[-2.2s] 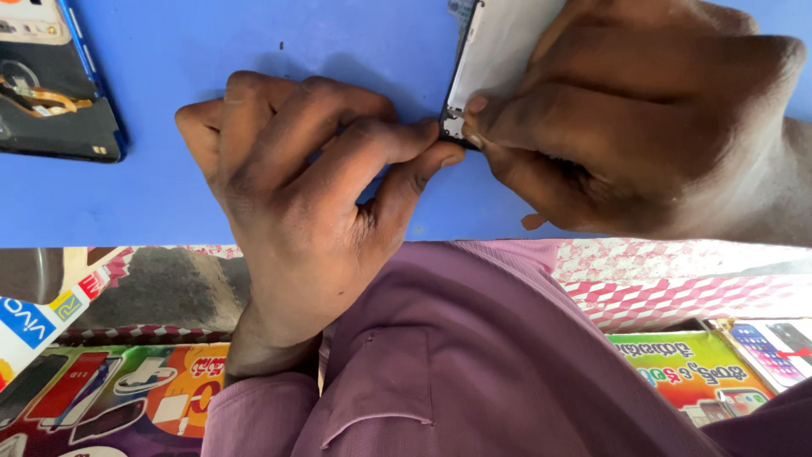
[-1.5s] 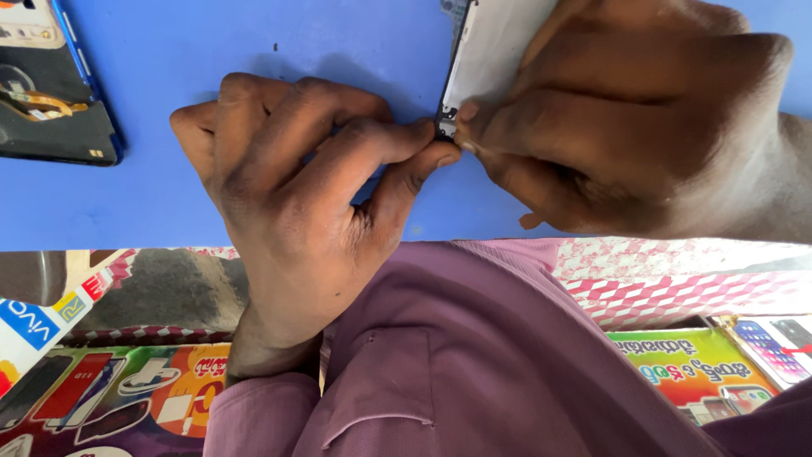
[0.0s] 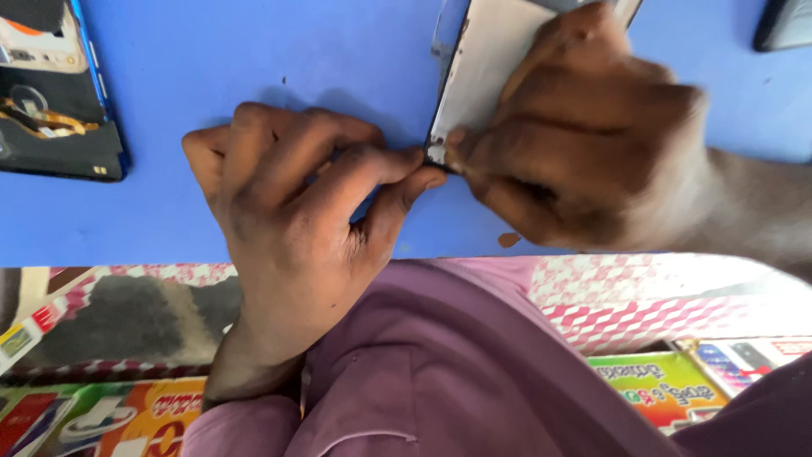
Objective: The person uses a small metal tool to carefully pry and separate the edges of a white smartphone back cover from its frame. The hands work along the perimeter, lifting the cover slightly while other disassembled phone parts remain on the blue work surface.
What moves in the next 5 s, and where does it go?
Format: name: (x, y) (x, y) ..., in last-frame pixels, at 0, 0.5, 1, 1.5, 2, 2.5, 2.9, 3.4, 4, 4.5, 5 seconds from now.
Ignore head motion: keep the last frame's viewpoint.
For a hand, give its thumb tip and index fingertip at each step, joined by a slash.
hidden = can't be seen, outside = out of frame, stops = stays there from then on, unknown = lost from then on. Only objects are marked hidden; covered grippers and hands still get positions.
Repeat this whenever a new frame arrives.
smartphone chassis with white inner plate and black rim: (527, 44) (531, 32) (540, 27) (541, 27) (544, 23) (535, 22) (541, 6) (563, 11) (537, 2) (592, 12) (535, 51)
left hand: (441, 170)/(399, 168) (430, 181)/(388, 178) (419, 185)/(382, 186) (419, 181)/(385, 181) (420, 180)/(386, 179) (428, 183)/(386, 177) (432, 222)/(418, 178) (503, 206)/(592, 97) (517, 245)/(626, 46) (499, 181)/(667, 93) (533, 231)/(645, 10)
right hand: (463, 159)/(482, 164) (444, 166)/(453, 159) (451, 151)/(474, 158) (457, 153)/(464, 149) (446, 153)/(460, 154) (470, 107)/(490, 98) (782, 65)/(784, 35) (640, 195)/(655, 185) (593, 208)/(624, 213) (617, 254)/(652, 255) (671, 264)/(707, 266)

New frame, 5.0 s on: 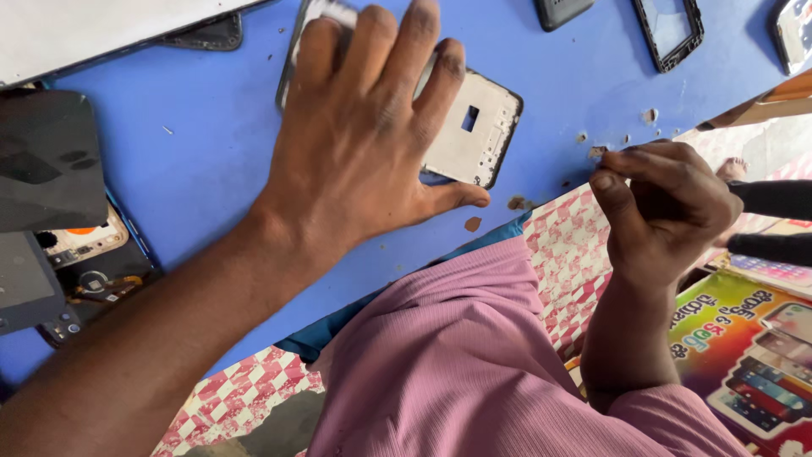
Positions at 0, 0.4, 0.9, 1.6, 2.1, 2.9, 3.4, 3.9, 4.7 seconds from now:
smartphone chassis with white inner plate and black rim: (401, 94) (371, 128) (370, 132) stops
left hand: (475, 202)/(436, 41) (471, 185)/(434, 53) (465, 186)/(428, 55) (465, 192)/(428, 61) (462, 186)/(430, 62) (461, 185)/(432, 59) (462, 187)/(434, 61) (462, 192)/(434, 62) (460, 191)/(437, 55)
right hand: (597, 170)/(617, 156) (554, 129)/(561, 116) (519, 76)/(513, 61) (511, 73)/(502, 58) (508, 73)/(501, 65) (507, 70)/(498, 62) (508, 70)/(501, 64) (508, 74)/(503, 64) (508, 77)/(511, 65)

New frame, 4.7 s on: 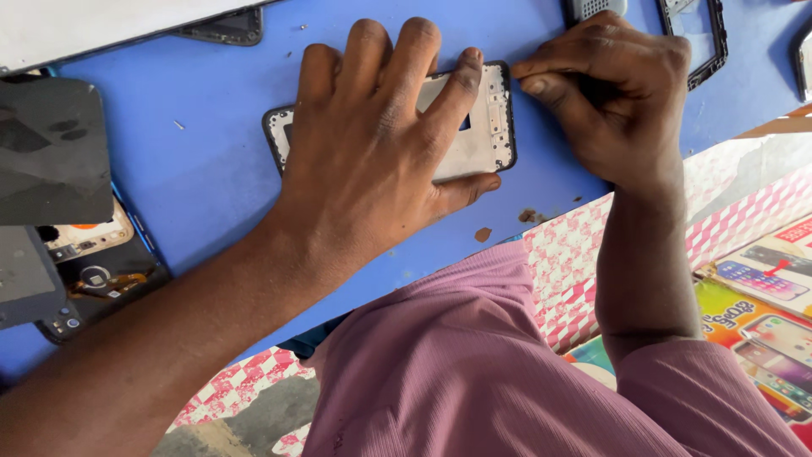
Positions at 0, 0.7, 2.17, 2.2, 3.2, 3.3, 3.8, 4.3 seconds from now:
right hand: (529, 81)/(534, 69) (529, 87)/(530, 73) (523, 89)/(529, 78) (523, 89)/(528, 76) (525, 96)/(528, 78) (521, 97)/(528, 79) (528, 97)/(526, 80) (531, 82)/(536, 67)

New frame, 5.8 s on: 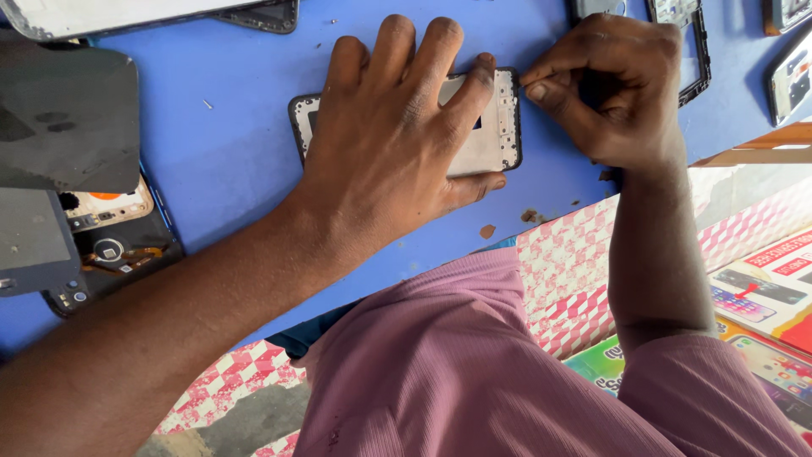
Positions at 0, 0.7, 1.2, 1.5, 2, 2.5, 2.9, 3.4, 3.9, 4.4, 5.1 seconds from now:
right hand: (531, 83)/(538, 78) (530, 82)/(537, 77) (533, 81)/(535, 76) (531, 79)/(535, 77) (534, 74)/(538, 71) (533, 76)/(535, 71) (532, 83)/(536, 72) (530, 78)/(545, 70) (538, 71)/(533, 69) (538, 58)/(537, 63) (539, 80)/(541, 80)

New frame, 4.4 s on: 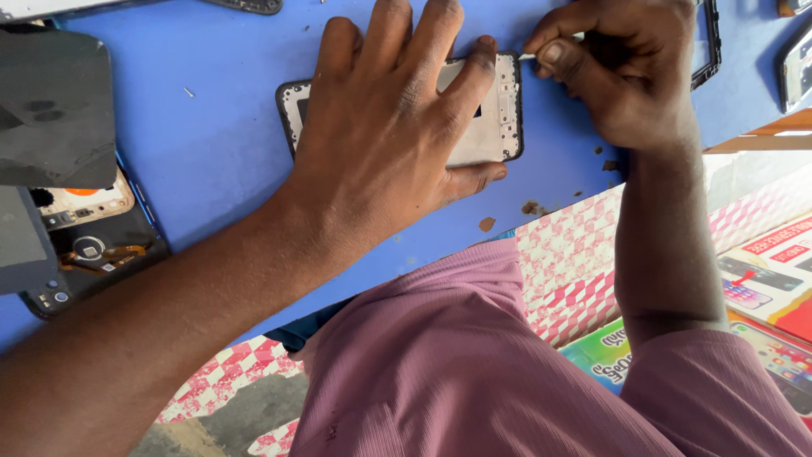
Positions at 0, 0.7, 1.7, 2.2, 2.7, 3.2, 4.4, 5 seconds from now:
left hand: (493, 182)/(473, 47) (493, 182)/(475, 48) (494, 180)/(474, 46) (492, 180)/(471, 46) (492, 170)/(464, 40) (491, 173)/(460, 46) (485, 157)/(452, 49) (487, 162)/(449, 52)
right hand: (543, 37)/(541, 43) (543, 62)/(545, 61) (554, 45)/(549, 55) (565, 42)/(549, 45) (553, 63)/(537, 59) (547, 47)/(539, 51) (515, 47)/(522, 62) (544, 87)/(540, 88)

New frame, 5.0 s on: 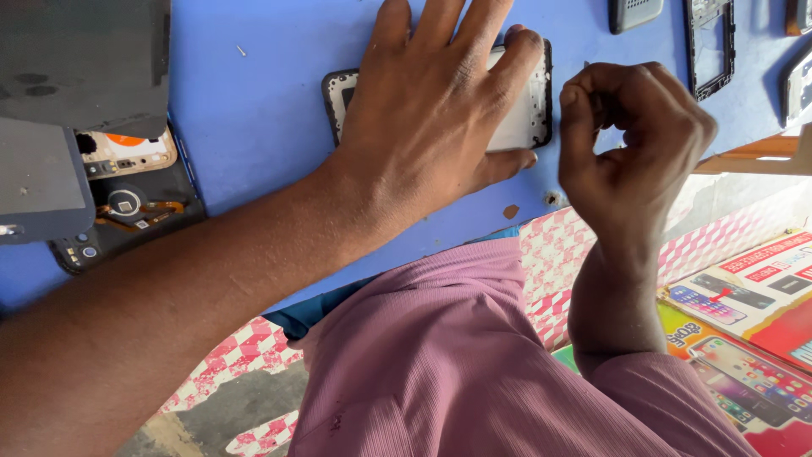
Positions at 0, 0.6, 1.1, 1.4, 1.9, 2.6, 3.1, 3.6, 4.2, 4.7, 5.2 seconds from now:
smartphone chassis with white inner plate and black rim: (439, 108) (437, 105) (437, 104) (437, 105) (438, 106) (450, 106) (485, 34) (543, 130) (578, 146) (580, 136) (577, 131)
small thin metal blade tool: (586, 66) (589, 76) (591, 84) (593, 89) (565, 86) (576, 77) (630, 122) (667, 106) (597, 60) (594, 44) (577, 44)
left hand: (520, 158)/(502, 46) (520, 157)/(507, 42) (515, 154)/(506, 43) (524, 158)/(508, 38) (521, 160)/(531, 31) (506, 102)/(540, 25) (576, 126)/(556, 100) (591, 80)/(582, 43) (550, 101)/(544, 76) (552, 100)/(549, 92) (548, 99)/(546, 89)
right hand: (584, 92)/(580, 92) (568, 67)/(571, 83) (563, 98)/(570, 110) (594, 114)/(586, 107) (593, 99)/(579, 77) (612, 80)/(602, 70) (649, 121)/(646, 112) (677, 119)/(687, 102) (618, 80)/(627, 54) (601, 53)/(616, 46) (581, 47)/(598, 42)

